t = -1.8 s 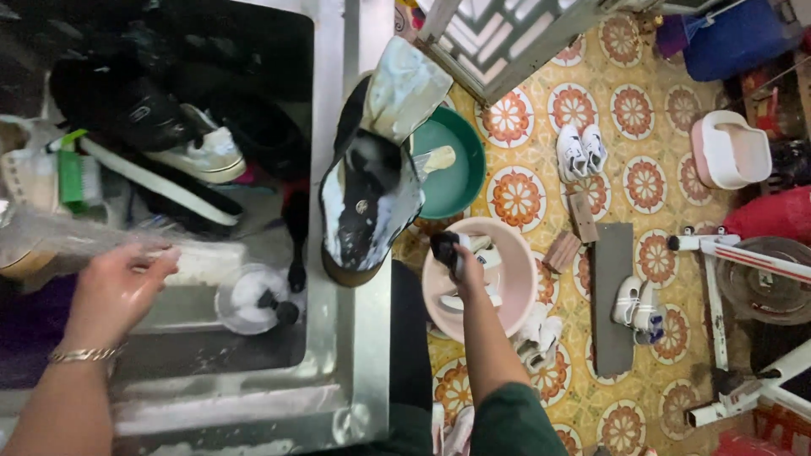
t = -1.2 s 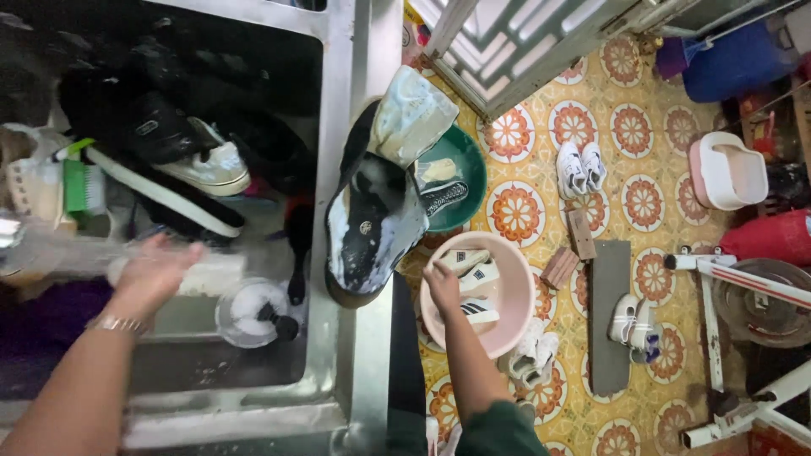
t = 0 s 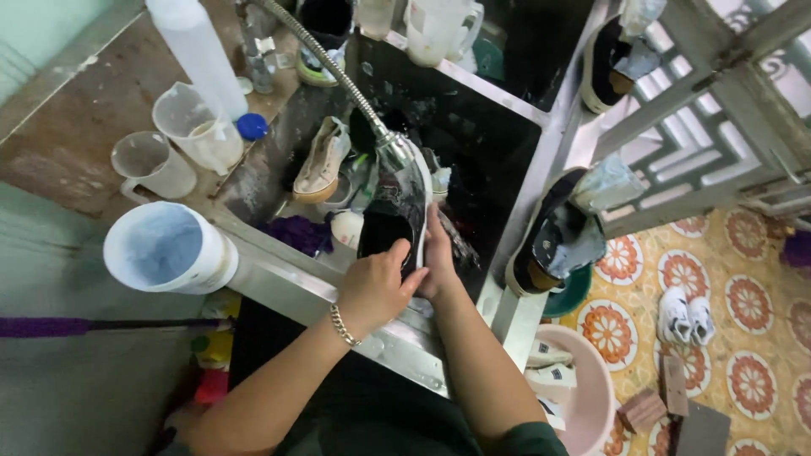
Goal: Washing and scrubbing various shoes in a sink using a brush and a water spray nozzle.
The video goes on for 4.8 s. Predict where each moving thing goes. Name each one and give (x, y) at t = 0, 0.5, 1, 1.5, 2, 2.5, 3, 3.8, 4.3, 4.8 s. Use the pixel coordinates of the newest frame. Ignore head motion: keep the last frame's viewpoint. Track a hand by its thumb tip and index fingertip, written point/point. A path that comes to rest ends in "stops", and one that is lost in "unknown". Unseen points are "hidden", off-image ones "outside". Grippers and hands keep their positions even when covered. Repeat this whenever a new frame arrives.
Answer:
black slip-on shoe with white sole and printed logo: (397, 209) (425, 212) (430, 213) (426, 219) (328, 230) (341, 244) (353, 283) (370, 288) (355, 238) (374, 166)
black scrub brush: (426, 295) (426, 295) (426, 295) (426, 295) (424, 293) (423, 291) (449, 263) (466, 256) (482, 284) (434, 283)
left hand: (423, 273)/(404, 268) (323, 132)/(315, 107) (288, 99)/(267, 77) (324, 133)/(312, 133) (349, 266)/(309, 243) (366, 328)/(339, 292) (324, 353)/(290, 371) (325, 297)/(354, 273) (317, 238)/(338, 232) (361, 229)/(341, 152)
right hand: (432, 207)/(397, 218) (448, 187)/(419, 195) (463, 192)/(431, 197) (451, 190)/(433, 205) (387, 224)/(388, 241) (425, 303)/(440, 278) (467, 297)/(463, 289) (411, 315)/(445, 268) (496, 323)/(494, 294) (452, 313)/(446, 287)

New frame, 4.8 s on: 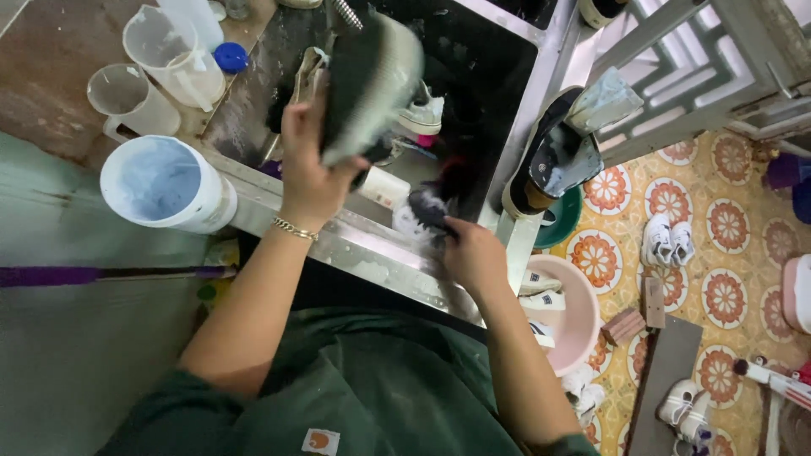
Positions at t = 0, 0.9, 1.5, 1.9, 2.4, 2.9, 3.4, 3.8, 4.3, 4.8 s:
black slip-on shoe with white sole and printed logo: (370, 89) (364, 142) (443, 141) (460, 137) (448, 129) (441, 141) (439, 138) (435, 124) (450, 143) (448, 141)
black scrub brush: (433, 215) (402, 193) (451, 170) (467, 163) (444, 163) (453, 162) (445, 167) (439, 188) (451, 177) (443, 184)
left hand: (361, 159)/(332, 81) (327, 132)/(354, 136) (426, 114)/(451, 126) (447, 123)/(455, 119) (429, 112)/(438, 108) (430, 126)/(438, 122) (427, 123)/(434, 122) (419, 106)/(424, 104) (434, 120)/(452, 143) (426, 112)/(428, 118)
right hand: (452, 242)/(445, 219) (431, 226)/(428, 216) (465, 176)/(464, 170) (475, 176)/(469, 172) (444, 191)/(440, 190) (461, 180)/(463, 170) (439, 191)/(436, 187) (430, 222)/(423, 218) (457, 193)/(450, 194) (443, 200)/(439, 201)

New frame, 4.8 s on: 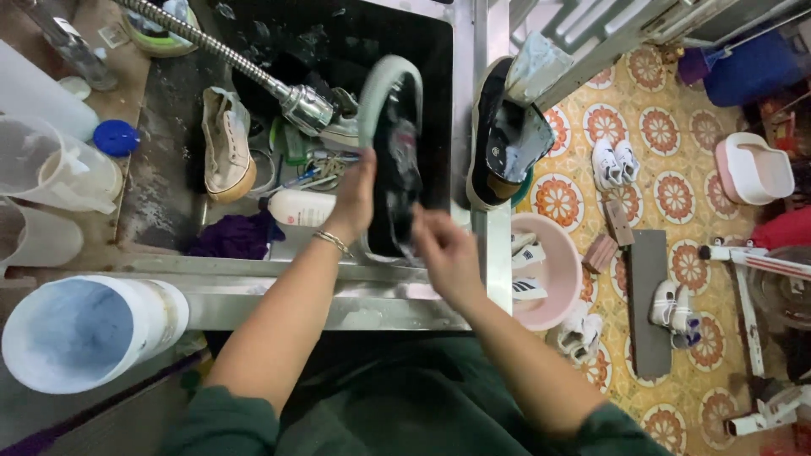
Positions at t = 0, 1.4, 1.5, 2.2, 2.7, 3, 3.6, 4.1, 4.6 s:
black slip-on shoe with white sole and printed logo: (393, 157) (383, 162) (384, 162) (374, 144) (380, 146) (375, 141) (389, 159) (380, 144) (361, 134)
black scrub brush: (407, 218) (416, 197) (410, 207) (397, 236) (402, 210) (395, 234) (420, 191) (391, 238) (386, 228)
left hand: (360, 137)/(363, 137) (363, 148)/(372, 161) (368, 152)/(381, 172) (353, 146)/(366, 146) (366, 141)/(368, 185) (362, 144)/(376, 152) (361, 148)/(374, 152) (360, 140)/(371, 145) (335, 116)/(349, 112)
right hand: (410, 225)/(405, 227) (448, 219)/(433, 199) (434, 240)/(417, 218) (418, 249)/(412, 256) (420, 218)/(411, 221) (410, 246)/(402, 247) (445, 220)/(429, 199) (409, 251)/(400, 253) (399, 241)/(393, 240)

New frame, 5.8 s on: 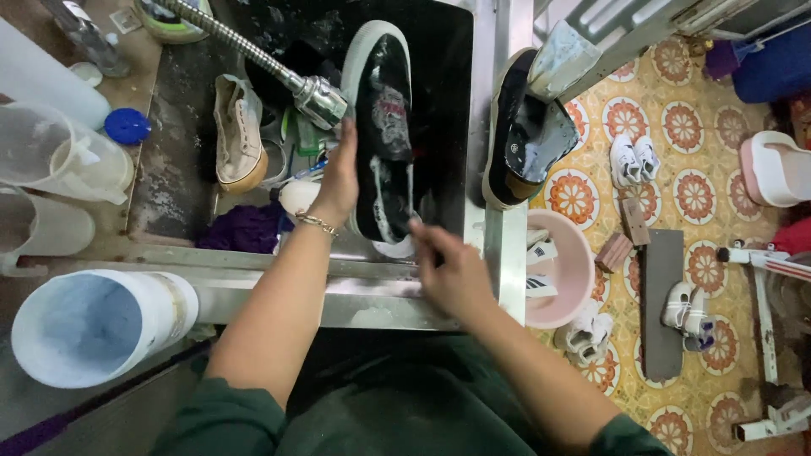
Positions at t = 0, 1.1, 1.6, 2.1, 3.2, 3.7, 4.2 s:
black slip-on shoe with white sole and printed logo: (383, 133) (384, 142) (395, 155) (399, 162) (403, 159) (378, 135) (384, 138)
black scrub brush: (404, 219) (411, 206) (415, 178) (421, 188) (426, 188) (405, 219) (410, 193)
left hand: (356, 119)/(360, 108) (365, 128)/(375, 122) (377, 141)/(389, 163) (381, 134)/(391, 146) (377, 138)/(394, 139) (355, 134)/(359, 121) (362, 142)/(382, 145)
right hand: (415, 248)/(407, 239) (406, 218)/(401, 218) (421, 186)/(415, 188) (426, 207)/(419, 195) (426, 204)/(426, 186) (412, 252)/(400, 234) (431, 242)/(420, 206)

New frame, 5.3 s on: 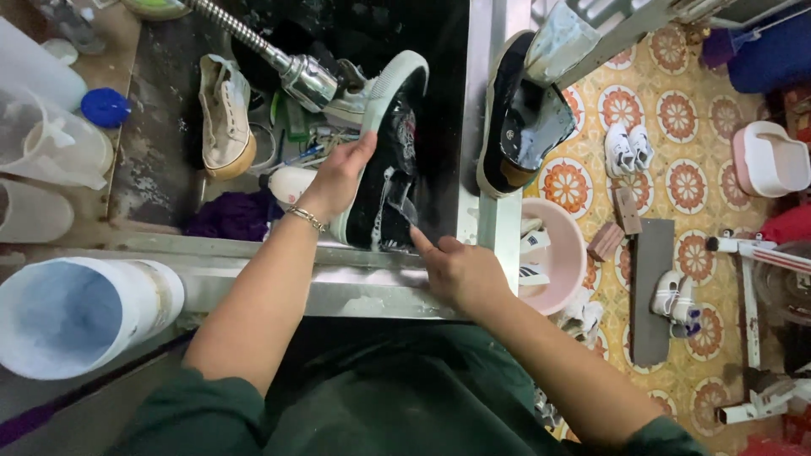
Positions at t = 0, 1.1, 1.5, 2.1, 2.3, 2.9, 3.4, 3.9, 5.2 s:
black slip-on shoe with white sole and printed logo: (384, 152) (377, 124) (373, 186) (323, 279) (333, 270) (383, 255) (390, 239) (394, 236) (383, 264)
black scrub brush: (404, 209) (391, 233) (469, 225) (410, 223) (397, 222) (420, 205) (395, 249) (397, 238) (385, 299)
left hand: (375, 129)/(389, 147) (350, 121)/(373, 134) (327, 168)/(376, 158) (277, 284)/(293, 256) (322, 289)/(302, 302) (331, 225)/(376, 209) (296, 237)/(382, 207) (297, 236)/(388, 205) (429, 297)/(407, 304)
right hand: (432, 266)/(409, 231) (407, 268)/(401, 249) (481, 267)/(487, 232) (396, 235)/(396, 226) (416, 236)/(418, 232) (450, 243)/(441, 213) (421, 271)/(416, 260) (427, 255)/(426, 261) (423, 314)/(418, 303)

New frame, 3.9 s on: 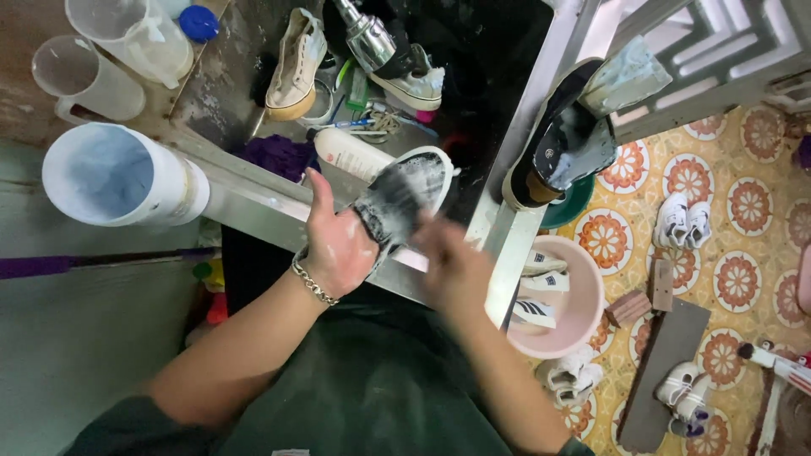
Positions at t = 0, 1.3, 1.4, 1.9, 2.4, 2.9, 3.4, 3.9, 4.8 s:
black slip-on shoe with white sole and printed logo: (395, 203) (383, 234) (380, 237) (382, 245) (376, 239) (389, 209) (364, 214) (357, 211) (378, 217)
black scrub brush: (400, 209) (368, 257) (421, 226) (397, 238) (437, 227) (369, 254) (421, 195) (361, 251) (403, 206)
left hand: (307, 169)/(401, 175) (416, 279)/(394, 279) (412, 280)/(382, 285) (423, 296)/(396, 306) (418, 271)/(421, 263) (288, 195)/(389, 184) (258, 173)/(366, 175) (249, 160)/(339, 161) (276, 199)/(380, 191)
right hand: (423, 234)/(420, 239) (398, 283)/(397, 271) (465, 247)/(457, 235) (430, 266)/(424, 253) (454, 260)/(450, 250) (393, 280)/(398, 273) (441, 224)/(438, 206) (404, 264)/(402, 260) (425, 239)/(426, 239)

